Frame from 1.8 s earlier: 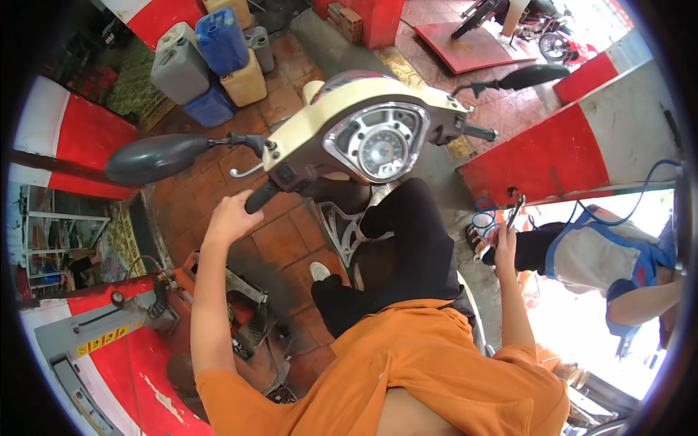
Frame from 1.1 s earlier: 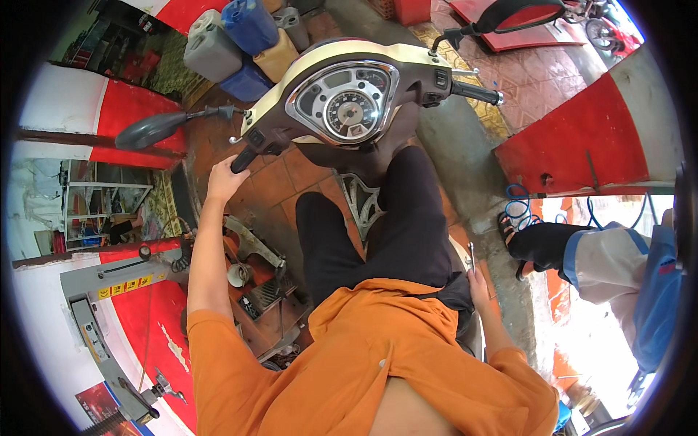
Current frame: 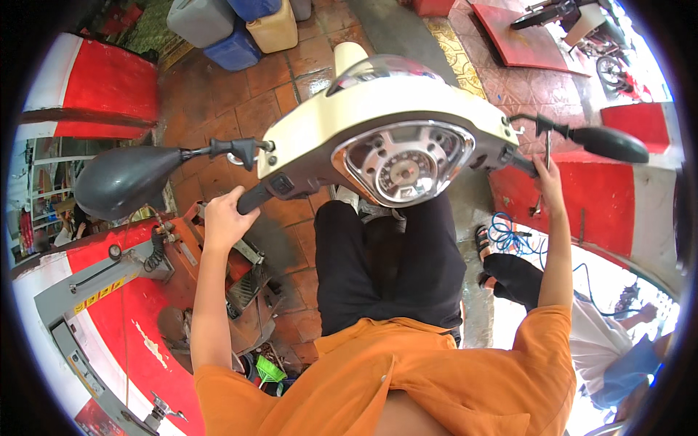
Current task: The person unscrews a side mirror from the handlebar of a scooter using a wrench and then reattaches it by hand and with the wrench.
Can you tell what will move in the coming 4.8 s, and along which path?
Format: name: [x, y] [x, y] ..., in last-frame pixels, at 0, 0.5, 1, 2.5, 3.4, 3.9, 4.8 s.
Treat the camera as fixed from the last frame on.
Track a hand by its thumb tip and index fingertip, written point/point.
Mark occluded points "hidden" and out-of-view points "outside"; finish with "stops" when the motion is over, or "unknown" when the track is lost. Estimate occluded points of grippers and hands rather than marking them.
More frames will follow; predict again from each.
larger silver wrench: [546, 153] [551, 152] [547, 152] [382, 237] [233, 205] [228, 140] [233, 137]
smaller silver wrench: [546, 157] [550, 155] [546, 155] [386, 247] [396, 171] [291, 137] [284, 157]
cream scooter handlebar with speedometer: [399, 155] [402, 144] [384, 114] [403, 143] [403, 143] [407, 140] [410, 136]
left hand: [256, 208]/[244, 199] [258, 197]/[248, 186] [266, 199]/[242, 171] [383, 267]/[382, 238] [240, 233]/[242, 237] [233, 152]/[230, 163] [237, 150]/[237, 163]
right hand: [537, 155]/[538, 165] [537, 156]/[536, 163] [538, 160]/[531, 160] [390, 261]/[386, 247] [418, 193]/[415, 177] [306, 149]/[309, 132] [287, 186]/[288, 147]

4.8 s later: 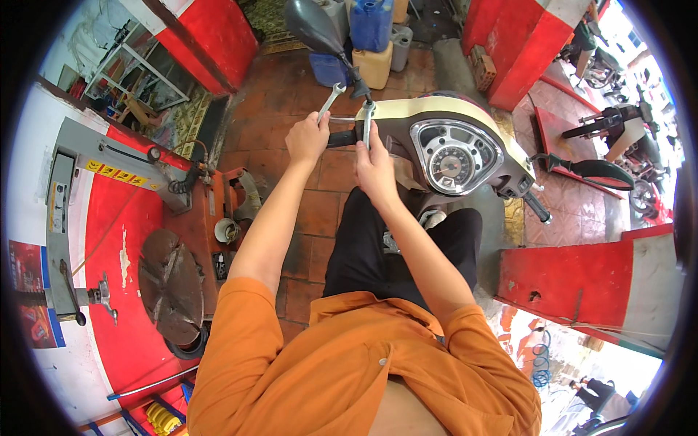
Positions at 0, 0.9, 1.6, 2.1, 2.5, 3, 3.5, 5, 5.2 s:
black side mirror: [317, 29] [317, 29] [317, 29] [319, 37] [417, 26] [303, 36] [377, 80] [319, 88] [301, 36]
larger silver wrench: [328, 104] [362, 191] [310, 102] [331, 106] [332, 105] [335, 104] [338, 105] [323, 116] [331, 106]
smaller silver wrench: [368, 123] [374, 184] [313, 100] [338, 100] [342, 100] [343, 100] [347, 100] hidden [338, 102]
cream scooter handlebar with speedometer: [455, 150] [454, 151] [454, 151] [436, 151] [451, 148] [463, 148] [446, 149] [451, 145] [461, 145]
left hand: [327, 113]/[319, 125] [365, 213]/[377, 211] [307, 118]/[301, 124] [327, 114]/[319, 118] [328, 116]/[320, 119] [329, 115]/[321, 118] [332, 115]/[326, 117] [324, 122]/[315, 125] [324, 121]/[316, 122]
right hand: [360, 142]/[372, 120] [387, 220]/[388, 193] [410, 107]/[402, 101] [343, 36]/[337, 45] [389, 47]/[384, 47] [333, 67]/[337, 55] [385, 95]/[379, 87] [357, 94]/[357, 86] [332, 70]/[339, 69]

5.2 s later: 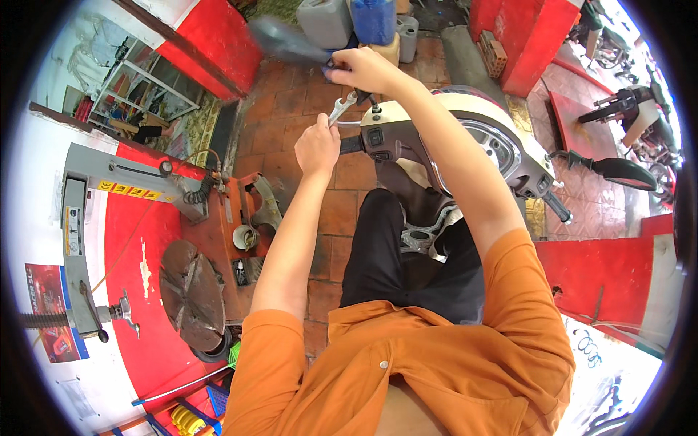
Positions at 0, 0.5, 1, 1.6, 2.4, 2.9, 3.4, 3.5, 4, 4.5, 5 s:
black side mirror: [292, 45] [410, 83] [363, 54] [344, 78] [326, 51] [435, 34] [273, 86] [272, 72] [333, 41] [362, 70] [410, 40]
cream scooter handlebar with speedometer: [477, 147] [474, 153] [467, 147] [475, 148] [471, 148] [466, 151] [473, 146] [476, 145] [466, 149] stops
right hand: [333, 75]/[341, 72] [379, 95]/[371, 86] [361, 49]/[357, 42] [368, 93]/[372, 84] [338, 64]/[344, 59] [393, 69]/[393, 68] [336, 90]/[343, 77] [323, 85]/[333, 74] [347, 50]/[355, 67] [375, 43]/[366, 55] [396, 52]/[390, 56]

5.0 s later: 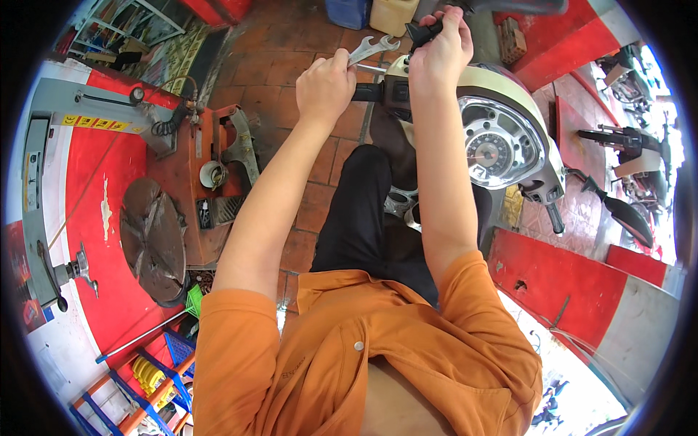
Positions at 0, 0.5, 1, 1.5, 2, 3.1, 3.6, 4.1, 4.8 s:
black side mirror: [496, 7] [522, 14] [510, 10] [439, 14] [534, 11] [538, 21] [541, 20] [513, 60] outside
right hand: [456, 9]/[445, 11] outside/[459, 16] outside/[458, 14] outside/[422, 1] [457, 4]/[445, 16] [463, 10]/[453, 29] [460, 16]/[437, 20] [422, 31]/[425, 34] [416, 18]/[408, 20]

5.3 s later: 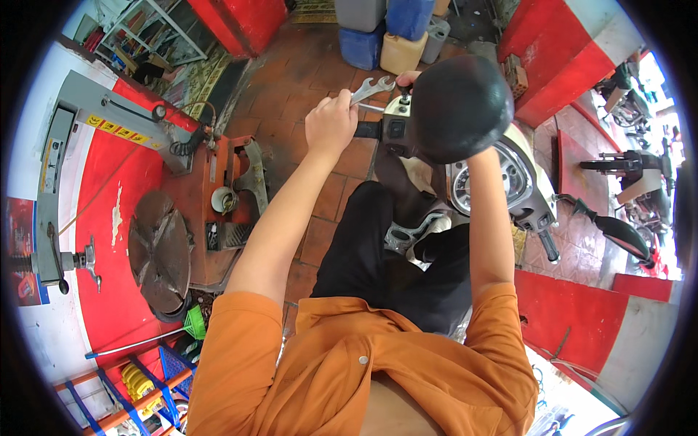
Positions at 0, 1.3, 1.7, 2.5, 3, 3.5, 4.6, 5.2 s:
black side mirror: [460, 107] [418, 249] [362, 300] [364, 308] stops
larger silver wrench: [362, 93] [364, 87] [358, 84] [408, 249] [422, 251] [412, 253] [410, 252] [423, 251]
smaller silver wrench: [375, 88] [376, 84] [364, 81] [414, 259] [428, 263] [420, 266] [421, 264] [419, 270]
cream scooter handlebar with speedometer: [497, 174] [481, 165] [472, 155] [483, 172] stops
left hand: [353, 107]/[345, 104] [357, 99]/[345, 99] [354, 102]/[347, 102] [414, 268]/[418, 275] outside outside outside [421, 278]/[422, 276]
right hand: [413, 100]/[409, 88] [434, 294]/[436, 290] [389, 312]/[400, 314] [407, 287]/[397, 272] [424, 276]/[411, 281] [418, 278]/[403, 282] [418, 280]/[403, 279] [416, 288]/[427, 272]

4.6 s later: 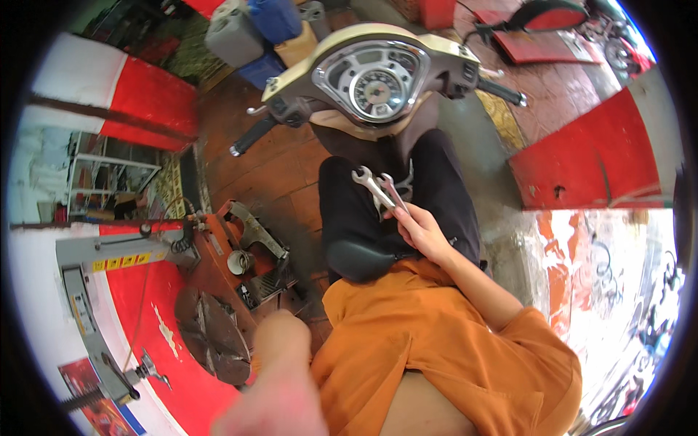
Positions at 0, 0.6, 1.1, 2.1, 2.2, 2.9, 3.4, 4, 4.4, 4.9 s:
black side mirror: [361, 259] [361, 259] [361, 259] [251, 216] [245, 215] [238, 167] [236, 165] [234, 161] [229, 156] [255, 120]
larger silver wrench: [375, 190] [386, 181] [387, 179] [452, 134] [446, 131] [304, 67] [306, 60] [305, 65] [302, 61] [304, 67]
smaller silver wrench: [394, 194] [392, 199] [263, 149] [217, 170] [213, 162] [245, 110] [249, 108] [254, 112] stops
cream scooter handlebar with speedometer: [373, 78] [373, 78] [373, 78] [373, 78] [373, 78] [395, 77] [401, 79] [405, 84] stops
left hand: outside/[298, 422] [398, 205]/[401, 203] [281, 164]/[282, 168] [242, 165]/[237, 165] [231, 159]/[225, 159] [254, 113]/[249, 115] [257, 115]/[254, 116] [262, 121]/[260, 120] [264, 121]/[261, 120] [261, 127]/[260, 123]
right hand: [399, 209]/[388, 218] [405, 218]/[402, 197] [407, 202]/[404, 189] [466, 161]/[462, 152] [463, 158]/[459, 148] [326, 61]/[328, 53] [330, 46]/[321, 44] [316, 55]/[328, 45] [309, 52]/[311, 38] [316, 56]/[332, 49]

